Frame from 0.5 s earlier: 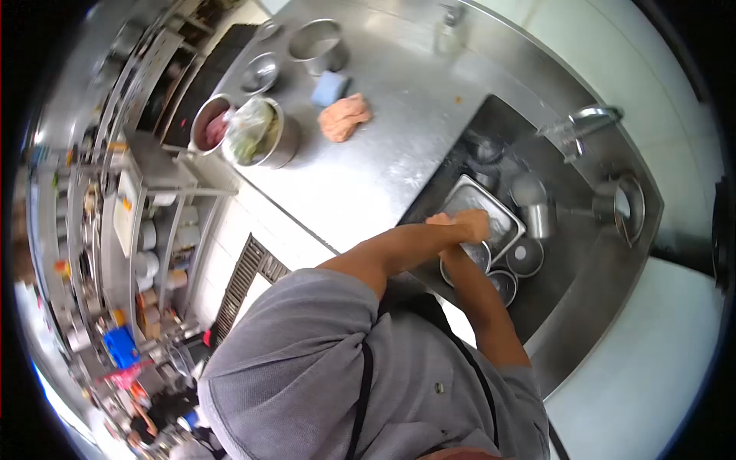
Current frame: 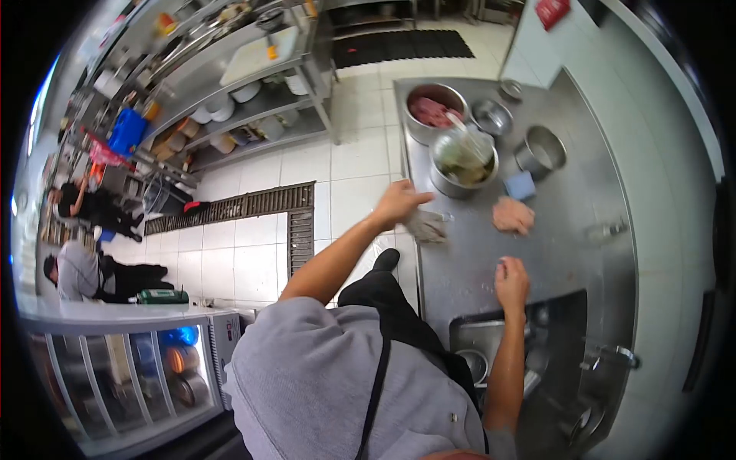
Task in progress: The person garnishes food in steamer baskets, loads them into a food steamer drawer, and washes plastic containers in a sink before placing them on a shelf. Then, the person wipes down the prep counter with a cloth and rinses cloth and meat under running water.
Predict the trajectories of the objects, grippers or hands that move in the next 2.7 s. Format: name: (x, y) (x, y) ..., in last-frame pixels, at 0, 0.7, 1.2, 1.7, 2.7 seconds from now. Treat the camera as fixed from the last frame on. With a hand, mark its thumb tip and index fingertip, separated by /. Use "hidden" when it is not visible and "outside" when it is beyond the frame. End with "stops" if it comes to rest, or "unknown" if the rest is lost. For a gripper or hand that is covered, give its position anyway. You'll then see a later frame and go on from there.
grey cloth: (427, 227) (268, 90) (260, 47) (260, 47) hidden
peach-orange cloth: (513, 215) (521, 231) (527, 244) (573, 347) (568, 342)
left hand: (431, 196)/(418, 201) (219, 72)/(233, 66) (320, 43)/(312, 41) (534, 232)/(546, 216) (601, 347)/(601, 349)
right hand: (500, 270)/(502, 262) (493, 207)/(502, 193) (510, 209)/(516, 205) (587, 343)/(589, 343) (585, 346)/(592, 341)

